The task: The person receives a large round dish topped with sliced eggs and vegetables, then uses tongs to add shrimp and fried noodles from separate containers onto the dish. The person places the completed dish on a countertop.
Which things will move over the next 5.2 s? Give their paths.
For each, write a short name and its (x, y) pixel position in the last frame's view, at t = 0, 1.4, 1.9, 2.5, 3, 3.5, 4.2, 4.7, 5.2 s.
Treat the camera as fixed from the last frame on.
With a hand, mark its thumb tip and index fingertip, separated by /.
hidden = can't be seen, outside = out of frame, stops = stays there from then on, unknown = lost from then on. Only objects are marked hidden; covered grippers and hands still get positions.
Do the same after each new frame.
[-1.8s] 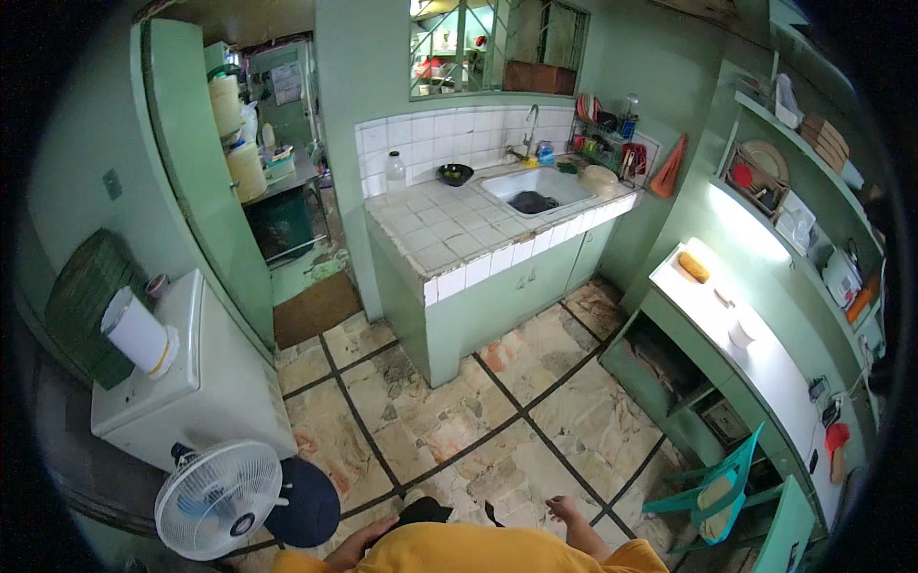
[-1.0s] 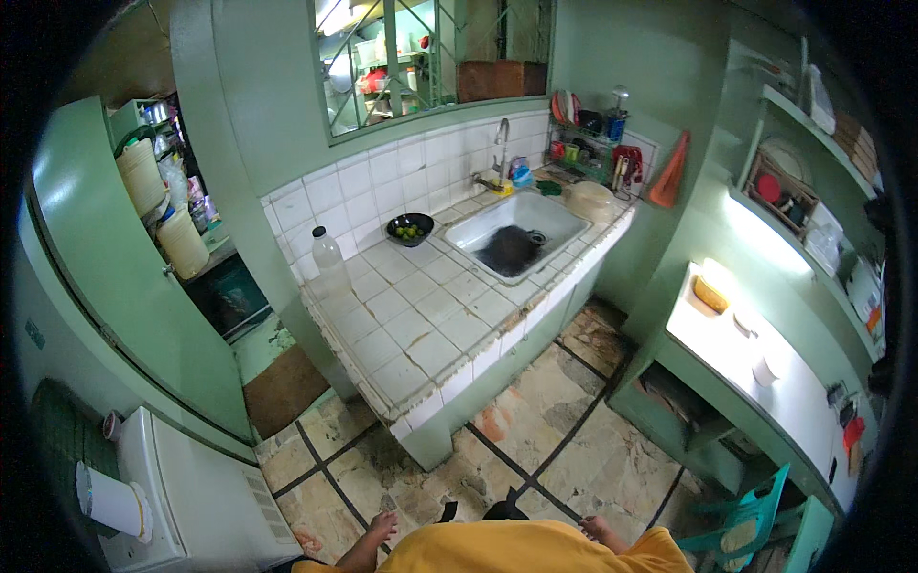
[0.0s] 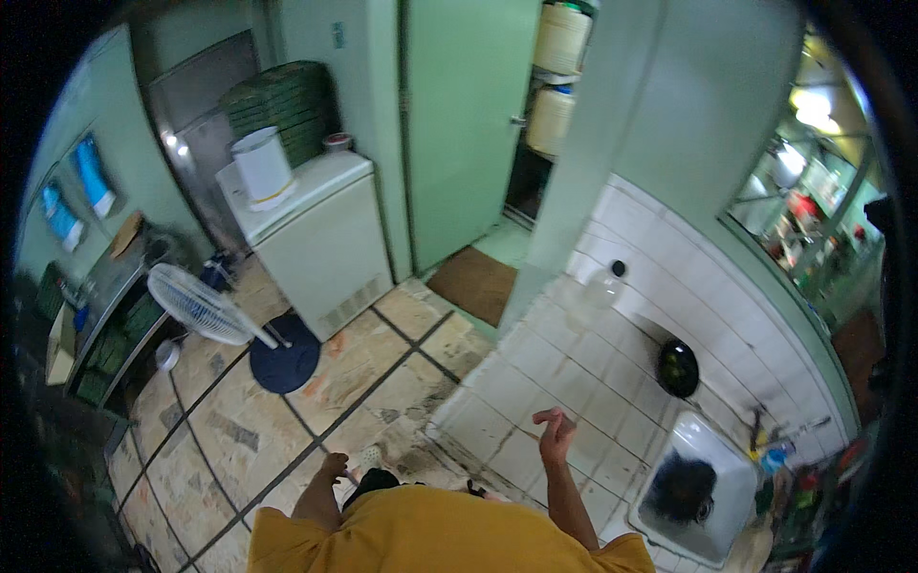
white cylindrical container: (264, 168) (264, 168) (292, 161) (318, 140) stops
left hand: (349, 458)/(350, 458) (246, 238)/(246, 237) (275, 189)/(279, 195) (225, 144)/(225, 148) (232, 135)/(235, 140) (225, 134)/(232, 137) (229, 134)/(233, 136) (234, 166)/(243, 170) (292, 217)/(294, 219)
right hand: (555, 410)/(539, 419) (344, 256)/(351, 261) (314, 154)/(318, 157) (342, 75)/(339, 85) (328, 80)/(324, 102) (334, 79)/(339, 94) (335, 83)/(334, 98) (318, 72)/(302, 79) (281, 172)/(268, 177)

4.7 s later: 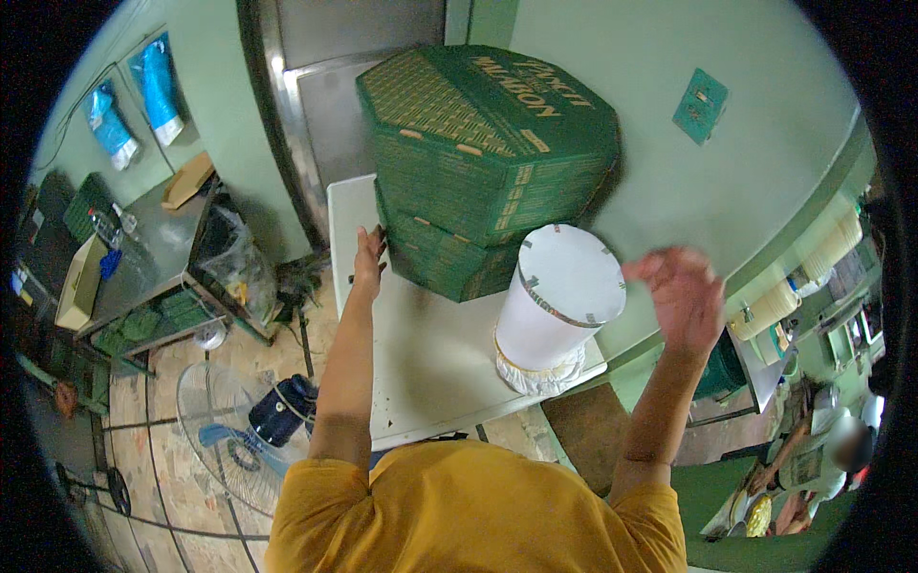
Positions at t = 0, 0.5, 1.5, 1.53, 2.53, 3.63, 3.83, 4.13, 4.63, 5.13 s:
octagonal platter of egg-topped noodles: (759, 514) (759, 514) (759, 514) (759, 514) (759, 514) (740, 473) (736, 495) (712, 560) hidden hidden
left hand: (359, 229)/(374, 227) (455, 434)/(456, 431) (335, 566)/(339, 567) (331, 563)/(335, 564) (445, 558)/(458, 546) (701, 386)/(696, 403) (695, 402)/(689, 419) (691, 439)/(683, 444) outside outside
right hand: (720, 291)/(659, 246) (498, 506)/(461, 489) (411, 520)/(420, 514) (408, 520)/(417, 515) (456, 539)/(462, 534) (729, 510)/(719, 502) (718, 525)/(709, 515) outside/(682, 566) unknown

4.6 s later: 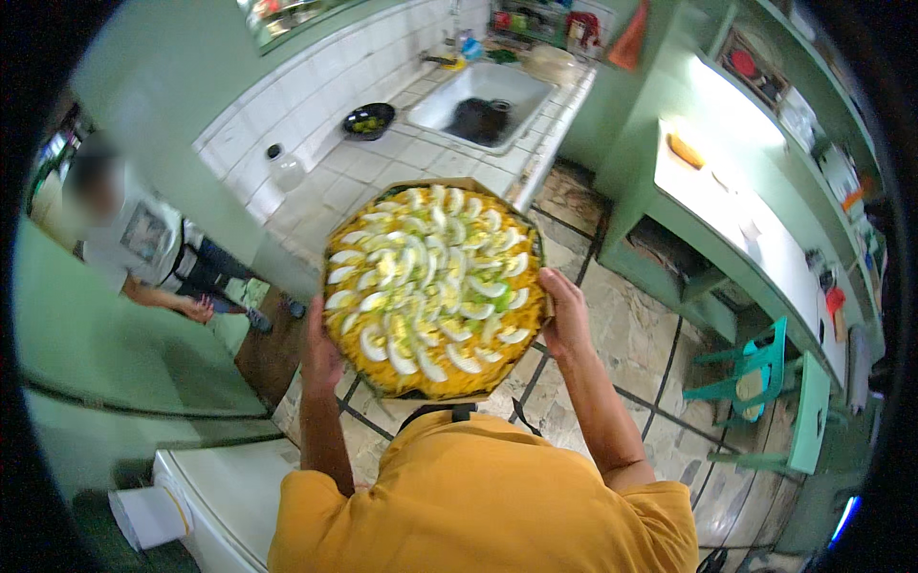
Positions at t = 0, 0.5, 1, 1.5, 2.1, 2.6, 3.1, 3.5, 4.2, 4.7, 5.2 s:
octagonal platter of egg-topped noodles: (433, 289) (559, 240) (538, 245) (528, 254) (486, 270) stops
round white tub of shrimp: (750, 231) (750, 231) (750, 231) (750, 231) (714, 271) (654, 308) (623, 320) stops
round white plastic lid: (755, 225) (755, 225) (755, 225) (755, 225) (733, 258) (687, 288) (671, 264) (660, 265) stops
metal tongs: hidden hidden (717, 104) (717, 104) (717, 104) (717, 104) (717, 104) (689, 110) (773, 244) (750, 241) (720, 199)
left hand: (314, 299)/(341, 289) (455, 215)/(469, 223) (439, 240)/(452, 241) (441, 248)/(447, 245) (495, 189)/(500, 171) (600, 367)/(613, 359) (486, 387)/(483, 416) (364, 417)/(370, 409) (418, 357)/(409, 365) (405, 351)/(390, 355) (298, 247)/(298, 255)
right hand: (544, 270)/(531, 264) (625, 277)/(608, 269) (619, 255)/(599, 250) (604, 262)/(588, 268) (678, 314)/(689, 297) (625, 351)/(631, 338) (693, 290)/(696, 294) (629, 222)/(631, 216) (720, 388)/(727, 380) (692, 395)/(705, 386) (640, 363)/(645, 370)

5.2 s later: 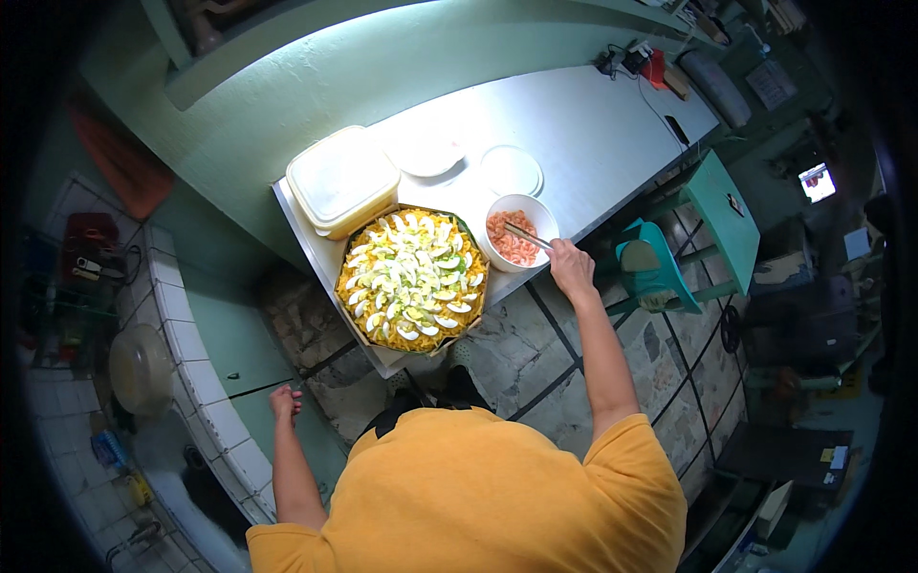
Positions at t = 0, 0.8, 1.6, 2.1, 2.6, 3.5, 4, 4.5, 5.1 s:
metal tongs: (528, 236) (450, 242) (559, 233) (551, 240) (390, 257) (538, 248) (493, 265) (539, 257) (368, 309)
left hand: (286, 383)/(291, 388) (322, 420)/(321, 422) (350, 433)/(341, 424) (345, 426)/(340, 421) (352, 434)/(347, 429) (338, 405)/(343, 406) (347, 425)/(349, 426) (346, 416)/(348, 417) (349, 427)/(352, 427)
right hand: (549, 250)/(556, 250) (496, 246)/(501, 248) (562, 249)/(566, 251) (562, 255)/(567, 255) (430, 255)/(435, 251) (554, 261)/(557, 261) (515, 276)/(524, 278) (557, 264)/(563, 266) (413, 294)/(425, 292)

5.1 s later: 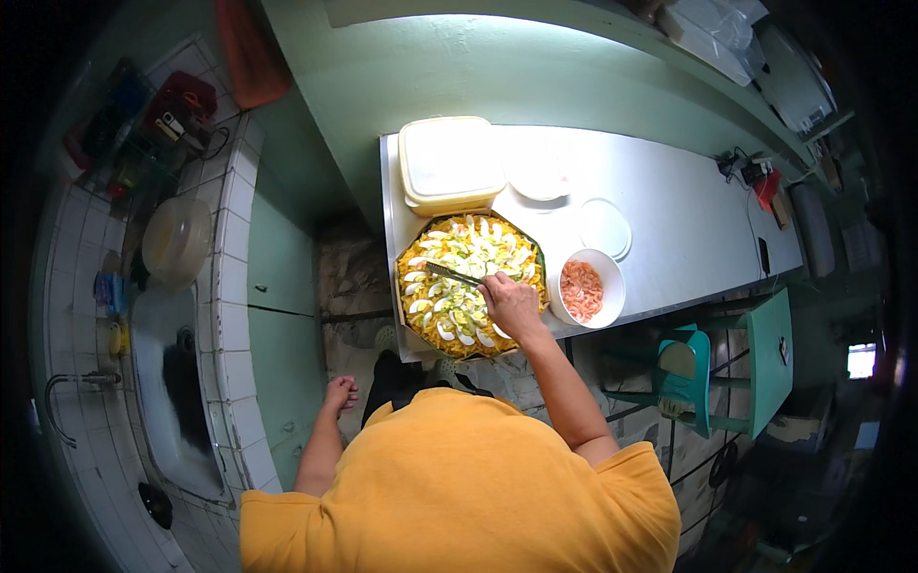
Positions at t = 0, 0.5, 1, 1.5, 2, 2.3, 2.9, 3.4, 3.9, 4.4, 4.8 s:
metal tongs: (455, 275) (602, 297) (599, 296) (463, 323) (504, 344) (562, 336) (604, 308) (551, 328) (599, 309) (588, 291) (576, 277)
left hand: (351, 379)/(354, 379) (351, 388)/(350, 394) (360, 362)/(362, 363) (356, 380)/(358, 381) (357, 384)/(358, 386) (361, 369)/(362, 371) (353, 382)/(354, 377) (357, 371)/(358, 367) (353, 371)/(354, 373) (354, 367)/(355, 370) (354, 375)/(355, 377)
right hand: (480, 287)/(491, 290) (622, 314)/(626, 318) (622, 320)/(624, 318) (495, 341)/(499, 336) (539, 364)/(540, 353) (579, 353)/(583, 342) (627, 327)/(629, 327) (579, 348)/(579, 346) (620, 325)/(623, 331) (604, 308)/(608, 314) (605, 300)/(603, 301)

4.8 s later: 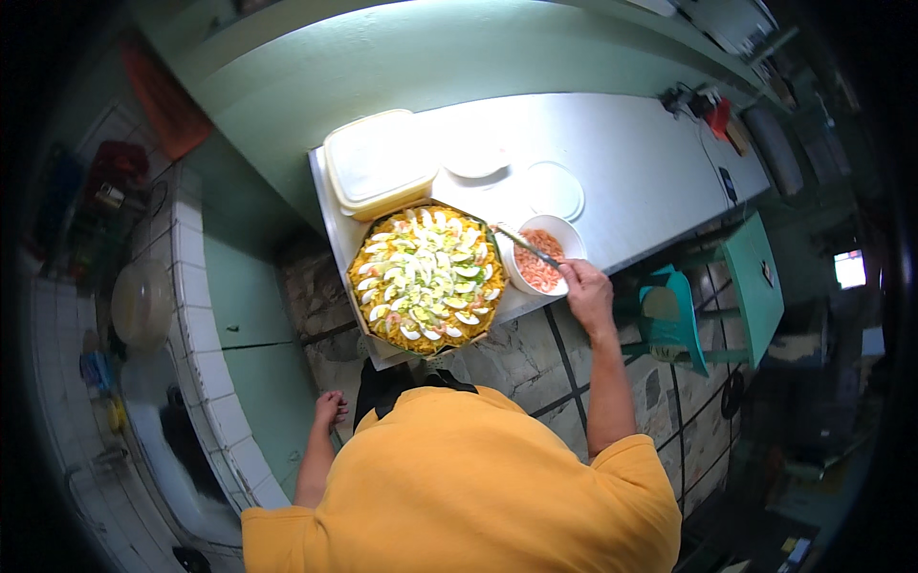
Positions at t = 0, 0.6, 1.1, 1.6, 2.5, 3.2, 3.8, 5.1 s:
metal tongs: (529, 248) (535, 222) (564, 249) (505, 249) (552, 258) (533, 244) (555, 261) (559, 262)
left hand: (340, 392)/(342, 393) (340, 402)/(343, 403) (338, 375)/(340, 375) (340, 396)/(342, 398) (334, 385)/(337, 386) (337, 396)/(339, 397) (337, 388)/(339, 389) (336, 386)/(338, 386)
right hand: (564, 265)/(564, 265) (569, 245)/(567, 246) (582, 264)/(588, 268) (543, 266)/(541, 264) (574, 272)/(578, 276) (563, 273)/(564, 272) (578, 275)/(584, 277) (583, 276)/(586, 275)

